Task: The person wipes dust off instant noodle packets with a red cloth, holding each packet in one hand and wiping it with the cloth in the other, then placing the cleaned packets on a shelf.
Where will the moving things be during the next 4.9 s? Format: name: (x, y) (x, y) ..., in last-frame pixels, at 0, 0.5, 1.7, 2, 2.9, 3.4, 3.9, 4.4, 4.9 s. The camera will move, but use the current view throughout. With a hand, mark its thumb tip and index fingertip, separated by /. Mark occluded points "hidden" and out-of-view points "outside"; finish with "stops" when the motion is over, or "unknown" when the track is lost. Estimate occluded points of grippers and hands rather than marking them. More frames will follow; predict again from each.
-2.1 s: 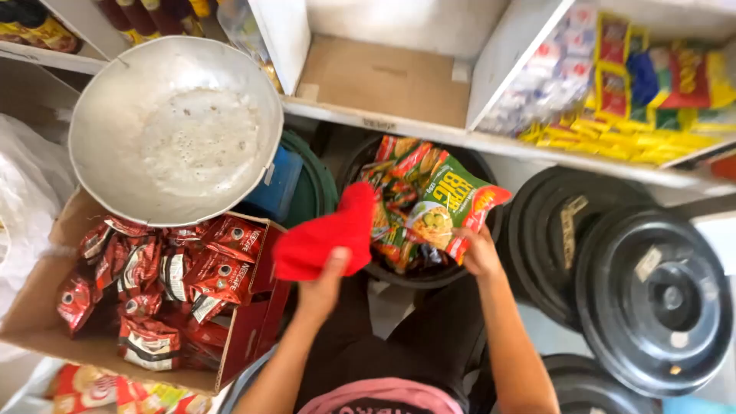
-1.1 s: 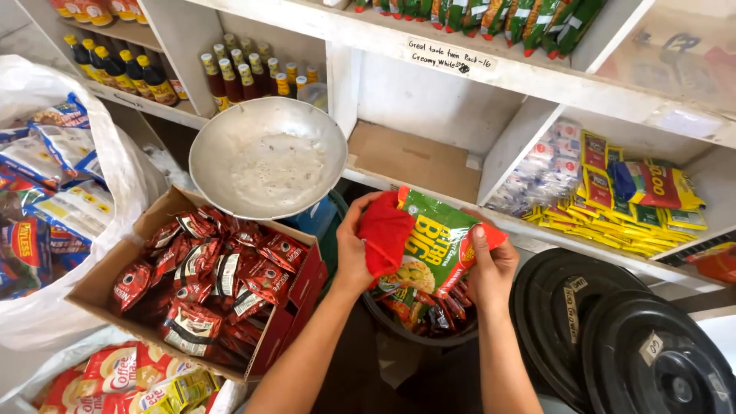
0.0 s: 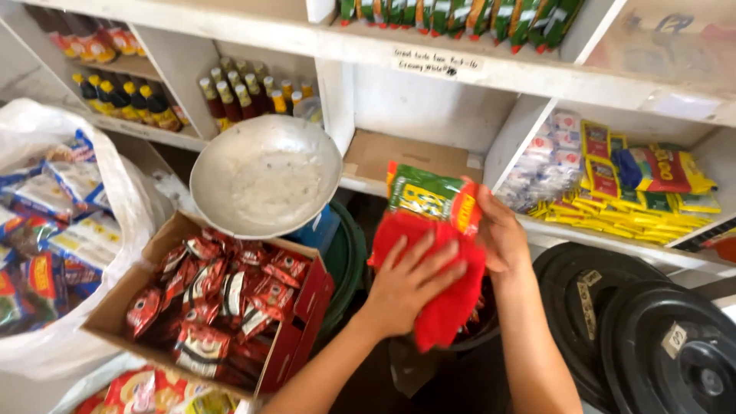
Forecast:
red cloth: (437, 276) (391, 213) (391, 199) (415, 237) (430, 285) (425, 221) (368, 243) (368, 247) (430, 259)
green and orange instant noodle packet: (431, 213) (443, 229) (476, 195) (477, 183) (471, 232) (473, 242) (469, 240) (438, 248) (412, 216)
left hand: (437, 296)/(458, 254) (413, 206)/(405, 173) (401, 190)/(394, 177) (431, 227)/(424, 207) (431, 276)/(443, 254) (452, 234)/(436, 176) (376, 247)/(382, 235) (390, 236)/(385, 224) (429, 296)/(452, 222)
right hand: (485, 189)/(462, 181) (491, 198)/(473, 199) (488, 218)/(471, 189) (493, 208)/(480, 186) (528, 218)/(491, 193) (487, 241)/(466, 211) (504, 244)/(483, 219) (474, 217)/(465, 211) (463, 221)/(437, 205)

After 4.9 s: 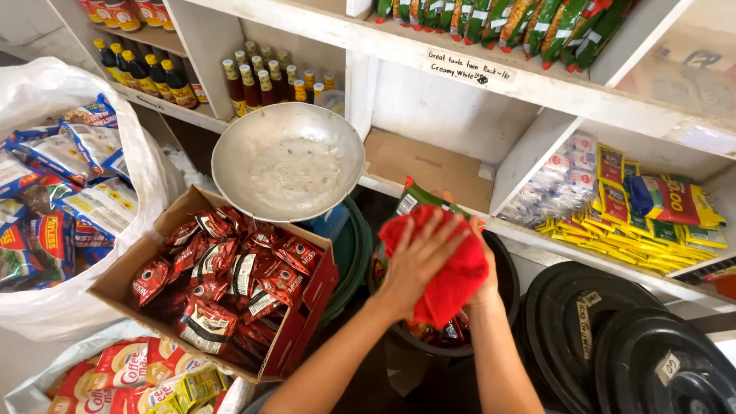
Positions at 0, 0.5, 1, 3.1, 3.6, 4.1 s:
red cloth: (439, 262) (432, 309) (379, 247) hidden (396, 253) (376, 258)
green and orange instant noodle packet: (423, 219) (446, 227) (457, 220) hidden hidden (418, 273)
left hand: (435, 299)/(464, 227) (432, 316)/(458, 288) (399, 237)/(409, 223) unknown
right hand: (475, 228)/(449, 210) (513, 211)/(490, 183) (535, 228)/(519, 192) unknown

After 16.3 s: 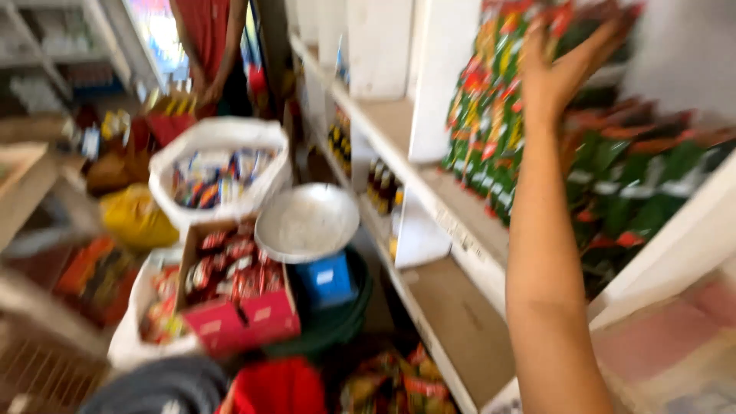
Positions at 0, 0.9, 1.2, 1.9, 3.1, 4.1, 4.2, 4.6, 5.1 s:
red cloth: (276, 389) outside outside (295, 397) (302, 379) (284, 375) (277, 366) (272, 376) (285, 369)
green and orange instant noodle packet: hidden (409, 389) (400, 393) outside (318, 313) (344, 345) (343, 346) (347, 334) (340, 373)
left hand: (218, 398)/(253, 370) outside outside (271, 383)/(266, 371) (303, 389)/(262, 352) (270, 367)/(259, 340) (257, 359)/(251, 339) (257, 364)/(222, 330) (254, 355)/(253, 339)
right hand: (536, 42)/(615, 14) (404, 413)/(436, 390) (404, 412)/(415, 400) outside/(345, 413) (353, 340)/(319, 333) (360, 358)/(350, 345) (364, 353)/(354, 345) (368, 346)/(353, 344) (350, 379)/(341, 356)

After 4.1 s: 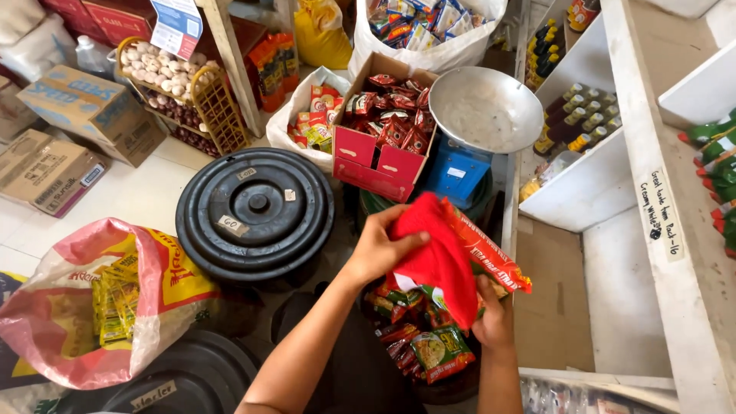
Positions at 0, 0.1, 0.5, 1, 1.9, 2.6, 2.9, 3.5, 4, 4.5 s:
red cloth: (435, 255) (428, 244) (435, 251) (438, 251) (405, 232) (452, 263) (391, 212) (447, 259) (383, 224) (445, 235)
green and orange instant noodle packet: (474, 262) (471, 262) (480, 256) (457, 282) (467, 269) (403, 266) (439, 293) (457, 301) (441, 256) (412, 235)
left hand: (430, 242)/(427, 213) (417, 227)/(417, 208) (429, 234)/(412, 187) (423, 223)/(422, 209) (435, 265)/(418, 230) (465, 321)/(480, 279) (354, 187)/(383, 197) (438, 288)/(445, 259) (393, 230)/(391, 214) (457, 264)/(452, 220)
right hand: (484, 283)/(478, 266) (489, 282)/(481, 268) (494, 278)/(479, 267) (465, 292)/(463, 269) (508, 278)/(494, 259) (471, 294)/(465, 266) (475, 272)/(462, 273) (493, 267)/(484, 273) (480, 281)/(466, 258) (477, 271)/(448, 240)

